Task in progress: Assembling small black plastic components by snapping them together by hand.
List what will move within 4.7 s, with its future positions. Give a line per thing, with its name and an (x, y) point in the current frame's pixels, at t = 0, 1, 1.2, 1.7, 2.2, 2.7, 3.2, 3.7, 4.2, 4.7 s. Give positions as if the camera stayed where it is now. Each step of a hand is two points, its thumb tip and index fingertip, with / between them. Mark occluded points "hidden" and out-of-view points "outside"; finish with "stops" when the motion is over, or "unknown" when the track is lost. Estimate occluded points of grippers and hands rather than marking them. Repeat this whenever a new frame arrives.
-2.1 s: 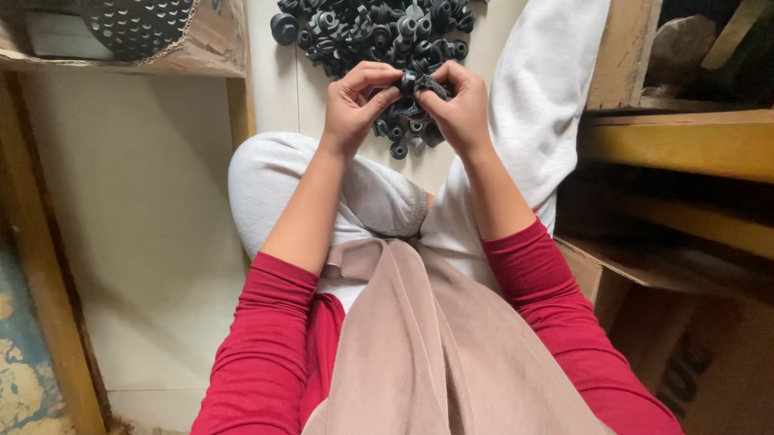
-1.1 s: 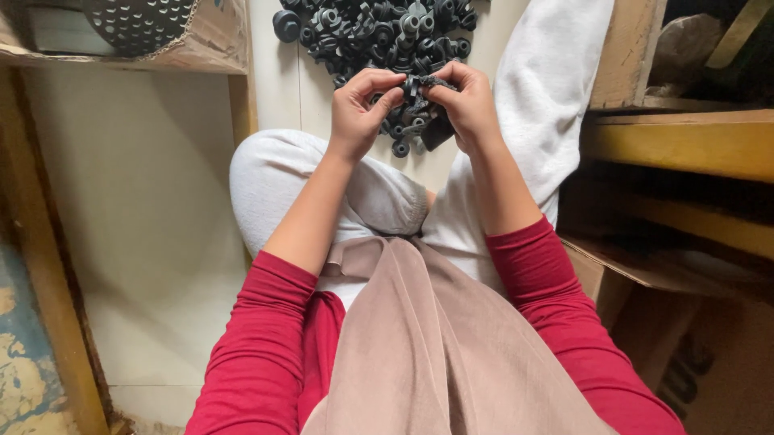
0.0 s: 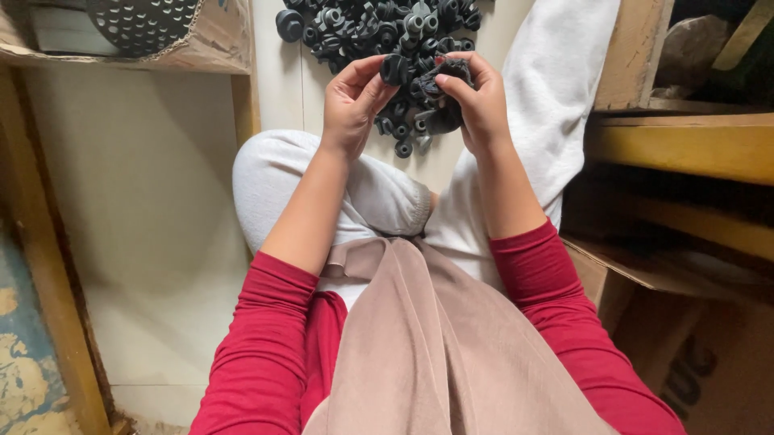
dark gray cloth: (447, 94) (432, 92) (427, 96) (432, 76) (405, 93) (418, 89) (432, 85) (432, 77) (456, 62) (452, 79)
small black plastic component: (393, 70) (406, 78) (404, 80) (395, 74) (391, 67) (406, 67) outside outside hidden hidden
small black plastic component: (403, 149) (403, 149) (403, 149) (403, 149) (403, 149) (403, 149) (403, 149) (403, 149) (403, 149) (402, 128)
left hand: (385, 76)/(387, 60) (395, 85)/(398, 70) (405, 94)/(389, 54) (398, 91)/(374, 57) (386, 86)/(383, 63) (397, 90)/(389, 61) outside outside (348, 73)/(344, 66) (403, 143)/(410, 139)
right hand: (437, 77)/(443, 62) (418, 72)/(425, 55) (415, 77)/(426, 58) (418, 68)/(422, 56) (395, 73)/(393, 54) (417, 55)/(412, 45) (465, 37)/(440, 50) (444, 33)/(417, 35) (477, 37)/(471, 34) (476, 50)/(481, 39)

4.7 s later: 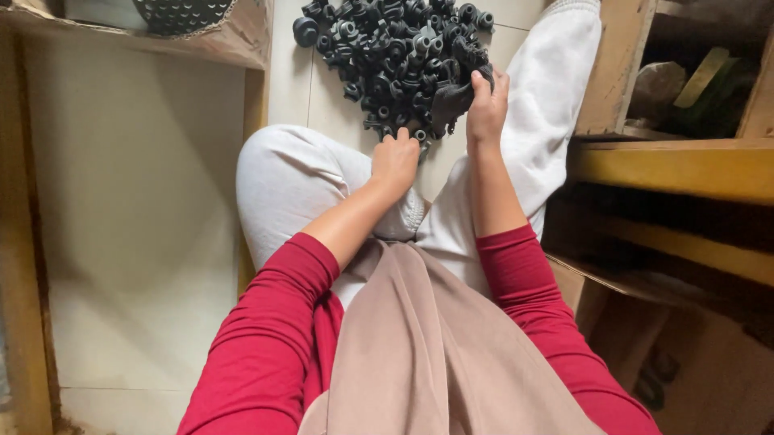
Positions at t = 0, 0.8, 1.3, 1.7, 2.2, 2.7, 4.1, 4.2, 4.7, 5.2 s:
dark gray cloth: (456, 98) (443, 110) (452, 97) (453, 98) (445, 99) (448, 95) (442, 99) (439, 103) (444, 114) (444, 111)
small black plastic component: (403, 140) (420, 82) (411, 72) (420, 83) (418, 81) (418, 86) (418, 88) (414, 89) (407, 79) (414, 86)
left hand: (402, 155)/(409, 152) (412, 92)/(412, 76) (401, 79)/(404, 63) (408, 80)/(418, 66) (419, 90)/(418, 70) (427, 98)/(423, 77) (424, 95)/(419, 79) (420, 93)/(416, 79) (394, 69)/(411, 68) (403, 73)/(424, 79)
right hand: (480, 74)/(484, 66) (447, 90)/(441, 60) (450, 76)/(452, 62) (433, 88)/(440, 77) (435, 101)/(438, 88) (440, 86)/(445, 80) (428, 98)/(432, 89) (421, 103)/(426, 95) (436, 97)/(445, 98) (437, 92)/(448, 92)

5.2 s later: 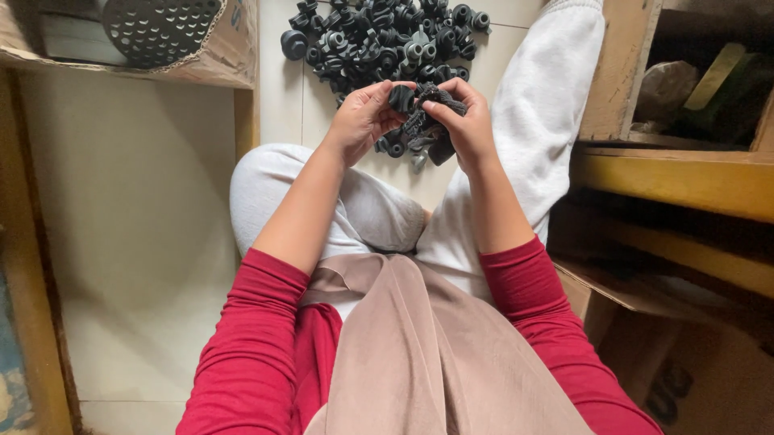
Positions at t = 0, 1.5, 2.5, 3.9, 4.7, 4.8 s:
dark gray cloth: (434, 122) (440, 113) (446, 114) (442, 97) (437, 108) (440, 107)
small black plastic component: (402, 98) (409, 113) (409, 111) (408, 89) (404, 90) (400, 82)
left hand: (390, 84)/(413, 87) (411, 104)/(410, 104) (406, 96)/(402, 111) (404, 97)/(398, 84) (398, 92)/(395, 86) (390, 84)/(390, 80)
right hand: (425, 103)/(438, 102) (421, 105)/(428, 103) (424, 102)/(437, 107) (417, 95)/(421, 89) (419, 107)/(426, 103) (425, 105)/(430, 90)

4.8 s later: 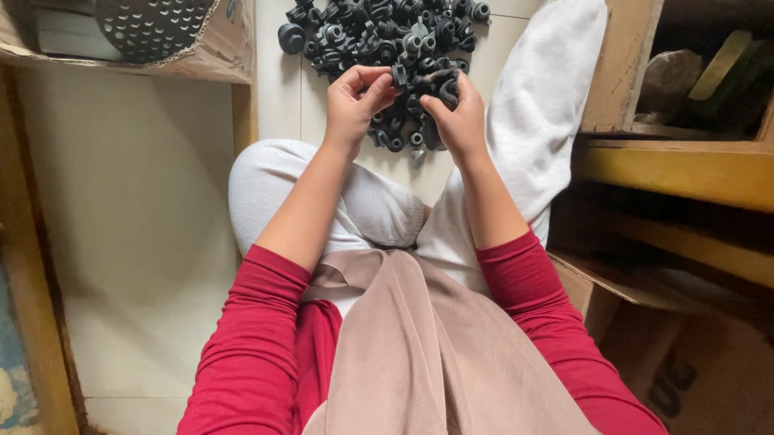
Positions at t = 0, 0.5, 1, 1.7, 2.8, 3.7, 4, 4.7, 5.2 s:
dark gray cloth: (440, 101) (410, 99) (434, 91) (415, 112) (430, 99) (415, 117) (423, 116) (429, 93) (413, 115)
small black plastic component: (399, 76) (383, 74) (384, 71) (391, 79) (399, 88) (400, 83) (403, 83) (402, 85) (393, 94)
left hand: (389, 78)/(389, 74) (370, 72)/(376, 78) (372, 70)/(379, 75) (378, 75)/(383, 76) (388, 83)/(391, 83) (391, 84)/(389, 77) (402, 91)/(398, 83) (401, 92)/(397, 76) (400, 105)/(390, 79)
right hand: (425, 99)/(430, 84) (410, 105)/(386, 80) (417, 91)/(426, 82) (407, 116)/(408, 108) (426, 102)/(408, 83) (414, 100)/(411, 95) (411, 88)/(413, 93) (400, 98)/(433, 94) (393, 107)/(410, 108)

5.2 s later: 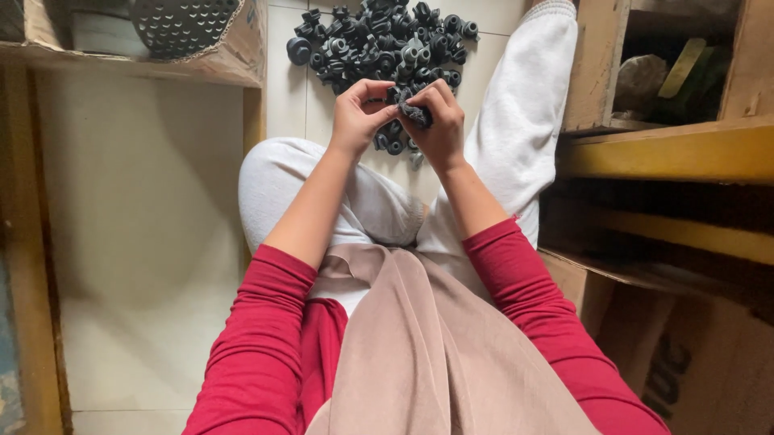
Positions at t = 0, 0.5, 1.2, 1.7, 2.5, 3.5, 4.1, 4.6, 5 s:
dark gray cloth: (415, 111) (420, 111) (430, 85) (414, 76) (415, 77) (420, 76) (413, 96) stops
small black plastic component: (395, 95) (395, 94) (383, 77) (390, 85) (396, 87) (396, 83) (384, 71) (389, 75) (389, 75)
left hand: (401, 108)/(392, 84) (402, 109)/(395, 79) (376, 82)/(380, 57) (381, 82)/(391, 77) (387, 90)/(388, 84) (393, 97)/(385, 84) (387, 83)/(373, 70) (386, 82)/(380, 75) (381, 80)/(377, 75)
right hand: (396, 105)/(412, 105) (412, 106)/(410, 92) (423, 85)/(413, 69) (410, 76)/(394, 64) (416, 80)/(400, 68) (413, 84)/(407, 78) (393, 93)/(397, 86) (398, 81)/(404, 87) (397, 87)/(401, 87)

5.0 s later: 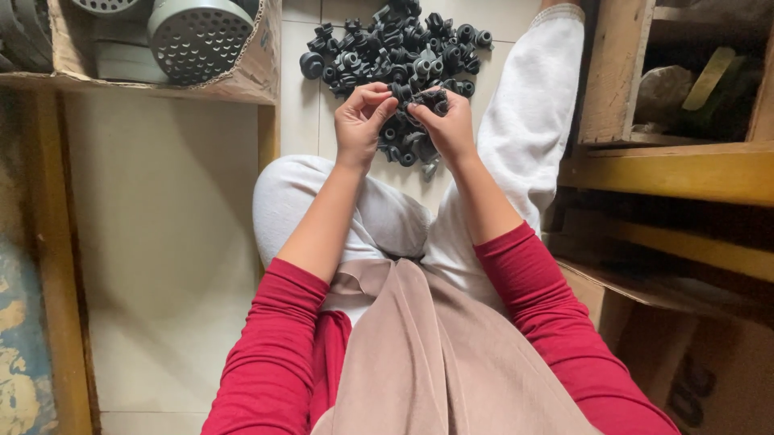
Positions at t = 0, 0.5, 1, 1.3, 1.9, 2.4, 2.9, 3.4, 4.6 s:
dark gray cloth: (428, 115) (437, 97) (433, 104) (431, 108) (425, 109) (428, 104) (433, 102) (428, 103) (430, 110)
small black plastic component: (402, 93) (411, 108) (410, 114) (406, 113) (398, 96) (399, 97) (395, 96) (402, 103) (406, 109)
left hand: (393, 98)/(389, 93) (399, 107)/(399, 109) (402, 110)/(401, 112) (398, 108)/(397, 111) (388, 98)/(383, 98) (390, 98)/(384, 99) (382, 94)/(376, 103) (392, 98)/(383, 102) (396, 106)/(389, 110)
right hand: (409, 105)/(414, 104) (420, 95)/(420, 87) (433, 110)/(413, 106) (429, 109)/(410, 106) (420, 112)/(419, 116) (402, 104)/(419, 105) (426, 99)/(418, 88) (419, 104)/(413, 93) (421, 103)/(407, 101)

